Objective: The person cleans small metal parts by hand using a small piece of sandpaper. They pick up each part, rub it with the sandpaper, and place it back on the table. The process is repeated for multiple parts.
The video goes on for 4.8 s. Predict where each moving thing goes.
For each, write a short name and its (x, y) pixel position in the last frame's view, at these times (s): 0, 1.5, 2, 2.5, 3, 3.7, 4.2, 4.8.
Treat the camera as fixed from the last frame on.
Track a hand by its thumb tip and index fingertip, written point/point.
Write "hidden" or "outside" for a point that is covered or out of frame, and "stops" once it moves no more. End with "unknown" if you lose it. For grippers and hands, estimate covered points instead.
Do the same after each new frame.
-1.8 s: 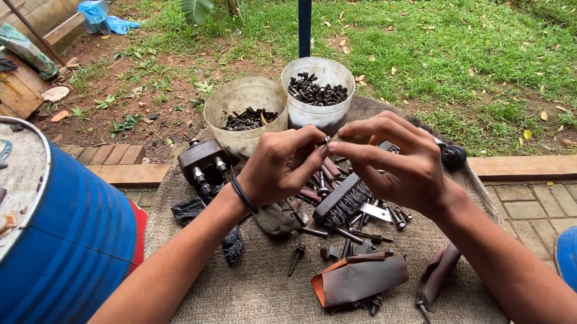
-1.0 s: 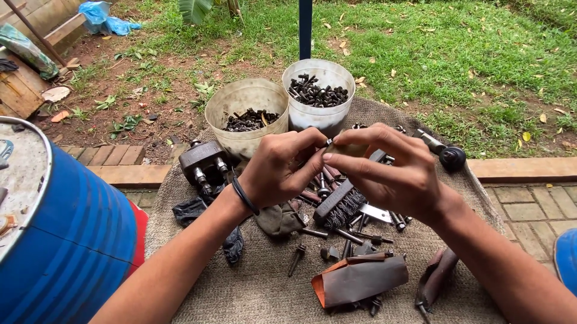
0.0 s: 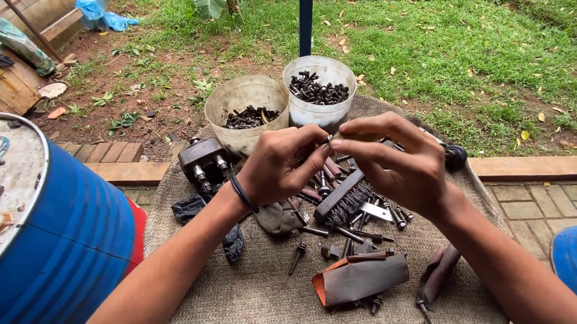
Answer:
right hand: (348, 148)/(337, 145) (354, 141)/(344, 143) (348, 151)/(338, 150) (349, 148)/(337, 145) (341, 157)/(330, 157) (348, 149)/(339, 147) (344, 156)/(333, 154) (347, 152)/(335, 154)

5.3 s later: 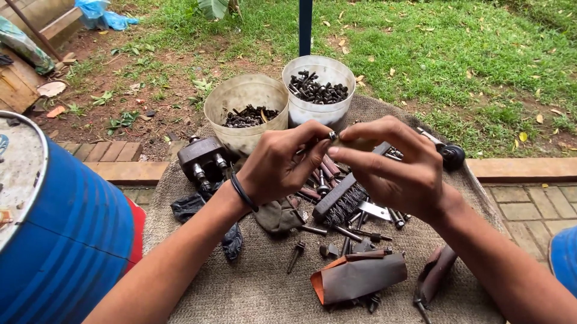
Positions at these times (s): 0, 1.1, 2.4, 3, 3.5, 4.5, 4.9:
small piece of sandpaper: (353, 144) (357, 134) (353, 134) (329, 132) (332, 125) (327, 138) (335, 127)
right hand: (344, 154)/(333, 155) (351, 142)/(338, 143) (349, 144)/(339, 144) (340, 147)/(331, 138) (343, 142)/(334, 134) (343, 154)/(327, 147) (350, 139)/(336, 137)

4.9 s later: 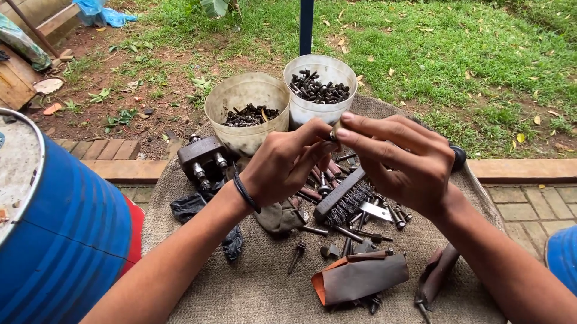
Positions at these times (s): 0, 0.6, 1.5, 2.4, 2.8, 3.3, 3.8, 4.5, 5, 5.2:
small piece of sandpaper: (339, 128) (341, 125) (339, 132) (348, 138) (347, 130) (347, 138) (330, 146) (333, 129) (333, 131) (331, 138)
right hand: (354, 140)/(340, 138) (354, 139)/(340, 134) (351, 147)/(341, 143) (355, 149)/(338, 148) (357, 139)/(344, 140) (355, 146)/(341, 145) (345, 156)/(332, 155) (350, 146)/(339, 139) (349, 148)/(339, 142) (349, 158)/(333, 149)

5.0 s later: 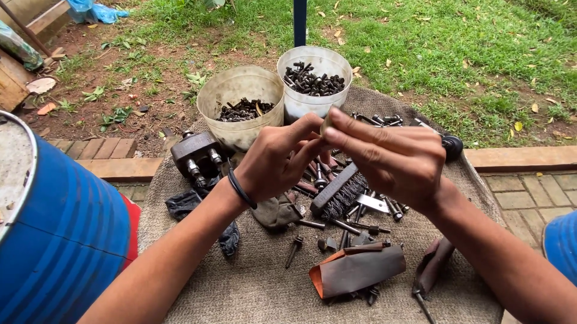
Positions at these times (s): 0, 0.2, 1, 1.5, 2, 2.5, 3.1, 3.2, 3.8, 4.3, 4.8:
small piece of sandpaper: (327, 124) (325, 131) (326, 129) (328, 124) (338, 119) (328, 125) (324, 124) (323, 125) (324, 131) (341, 122) (359, 112)
right hand: (343, 141)/(333, 135) (343, 151)/(327, 142) (344, 148)/(329, 141) (345, 140)/(332, 135) (354, 132)/(337, 127) (345, 139)/(332, 137) (340, 147)/(327, 136) (340, 144)/(329, 136) (339, 149)/(331, 142) (367, 112)/(358, 106) (376, 113)/(361, 115)

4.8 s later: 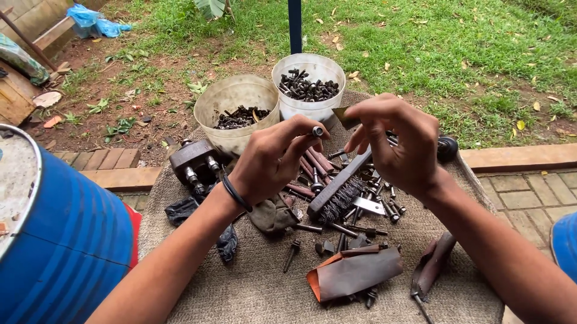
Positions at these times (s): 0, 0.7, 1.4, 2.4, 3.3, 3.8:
long steel bolt: (316, 132) (313, 142) (312, 136) (297, 114) (296, 116) (297, 122)
small piece of sandpaper: (348, 117) (339, 120) (338, 120) (340, 124) (349, 124) (354, 128)
left hand: (315, 140)/(321, 133) (326, 148)/(324, 139) (322, 144)/(319, 135) (311, 126)/(303, 118) (310, 125)/(310, 118) (314, 133)/(314, 125)
right hand: (365, 117)/(351, 119) (341, 142)/(331, 131) (330, 149)/(330, 132) (336, 134)/(336, 121) (337, 131)/(341, 117) (341, 125)/(345, 126)

